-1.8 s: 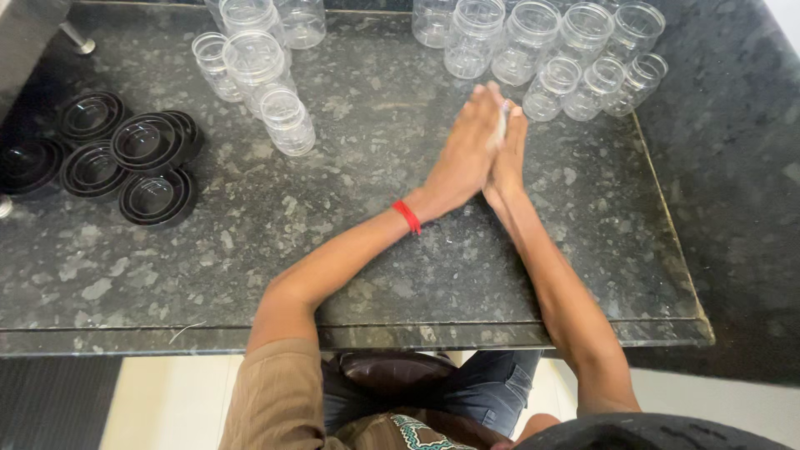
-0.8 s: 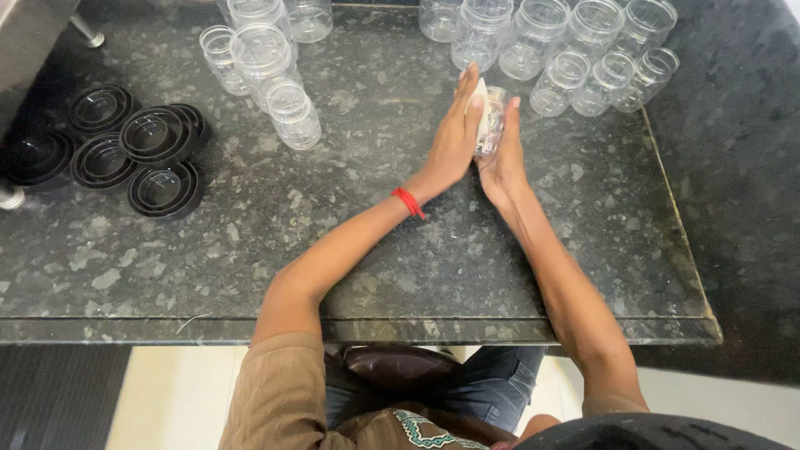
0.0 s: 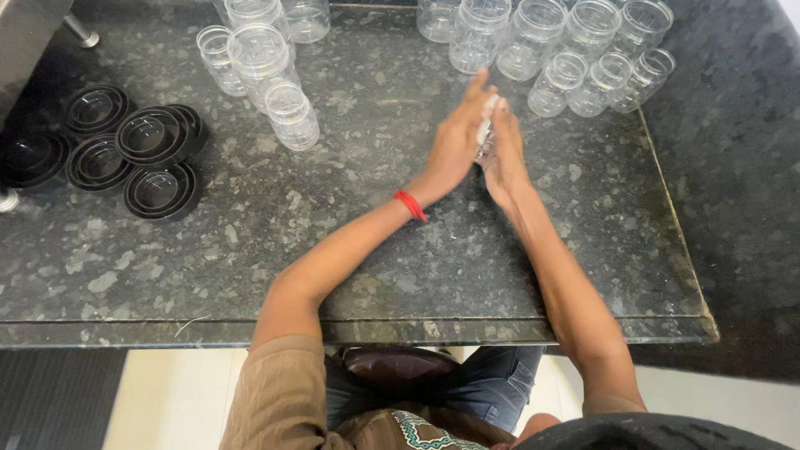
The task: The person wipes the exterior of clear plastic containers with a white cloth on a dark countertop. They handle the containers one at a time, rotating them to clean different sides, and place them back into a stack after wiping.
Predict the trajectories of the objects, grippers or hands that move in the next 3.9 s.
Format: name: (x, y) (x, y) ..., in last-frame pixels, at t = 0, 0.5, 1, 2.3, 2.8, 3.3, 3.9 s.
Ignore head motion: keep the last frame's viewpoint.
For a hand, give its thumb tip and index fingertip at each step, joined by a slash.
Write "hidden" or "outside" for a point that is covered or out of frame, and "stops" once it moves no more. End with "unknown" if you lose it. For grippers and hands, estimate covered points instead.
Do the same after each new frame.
small clear plastic jar: (488, 130) (484, 129) (483, 129) (498, 117) (510, 119) (518, 116) (511, 117)
white cloth: (488, 117) (470, 107) (466, 110) (491, 105) (498, 111) (506, 117) hidden
left hand: (481, 115)/(489, 85) (463, 100)/(470, 89) (462, 102)/(475, 95) (485, 107)/(493, 76) (488, 145)/(509, 109) (490, 145)/(510, 109) (505, 155)/(529, 126)
right hand: (514, 103)/(488, 100) (513, 107)/(492, 100) (515, 107)/(505, 93) (519, 108)/(512, 95) (538, 100)/(516, 96) (549, 100)/(507, 94) (541, 102)/(513, 94)

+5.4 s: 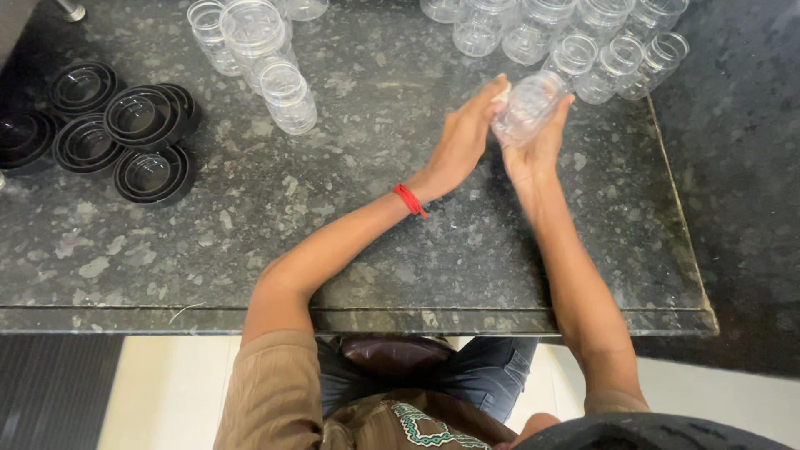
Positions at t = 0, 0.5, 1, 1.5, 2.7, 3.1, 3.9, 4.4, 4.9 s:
small clear plastic jar: (529, 108) (520, 118) (527, 114) (525, 114) (500, 94) (482, 108) (473, 115) stops
white cloth: (502, 99) (515, 115) (522, 111) (517, 115) (476, 78) (446, 98) (404, 104) (402, 131) (395, 135)
left hand: (492, 106)/(500, 77) (499, 142)/(529, 122) (496, 133)/(527, 112) (496, 129)/(522, 104) (483, 74)/(479, 65) (440, 73)/(446, 61) (400, 69)/(395, 64) (390, 97)/(386, 103) (397, 117)/(398, 101)
right hand: (577, 94)/(536, 77) (549, 93)/(527, 100) (550, 90)/(529, 94) (545, 94)/(525, 94) (477, 125)/(513, 63) (469, 135)/(493, 83) (466, 133)/(476, 95) stops

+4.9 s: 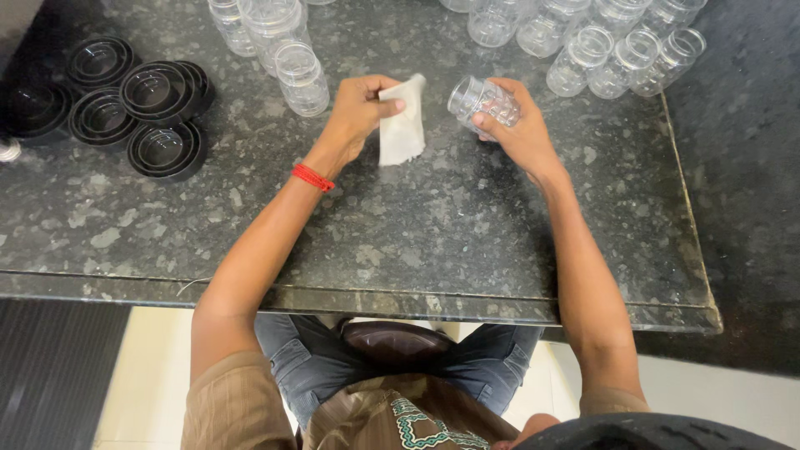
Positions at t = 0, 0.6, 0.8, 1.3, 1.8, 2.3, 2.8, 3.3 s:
small clear plastic jar: (484, 105) (483, 106) (485, 105) (488, 97) (472, 114) (484, 127) (480, 137) (478, 132)
white cloth: (401, 121) (397, 120) (398, 127) (390, 124) (451, 98) (468, 129) (483, 136) (480, 132)
left hand: (404, 103)/(406, 87) (379, 100)/(389, 93) (378, 102)/(400, 106) (385, 113)/(381, 90) (424, 118)/(446, 96) (453, 158)/(477, 132) (437, 174)/(475, 152) (452, 168)/(491, 142)
right hand: (474, 117)/(489, 83) (474, 121)/(490, 84) (475, 120)/(490, 84) (502, 92)/(503, 69) (505, 84)/(484, 97) (505, 87)/(491, 105) (497, 98)/(485, 115) (496, 90)/(481, 109)

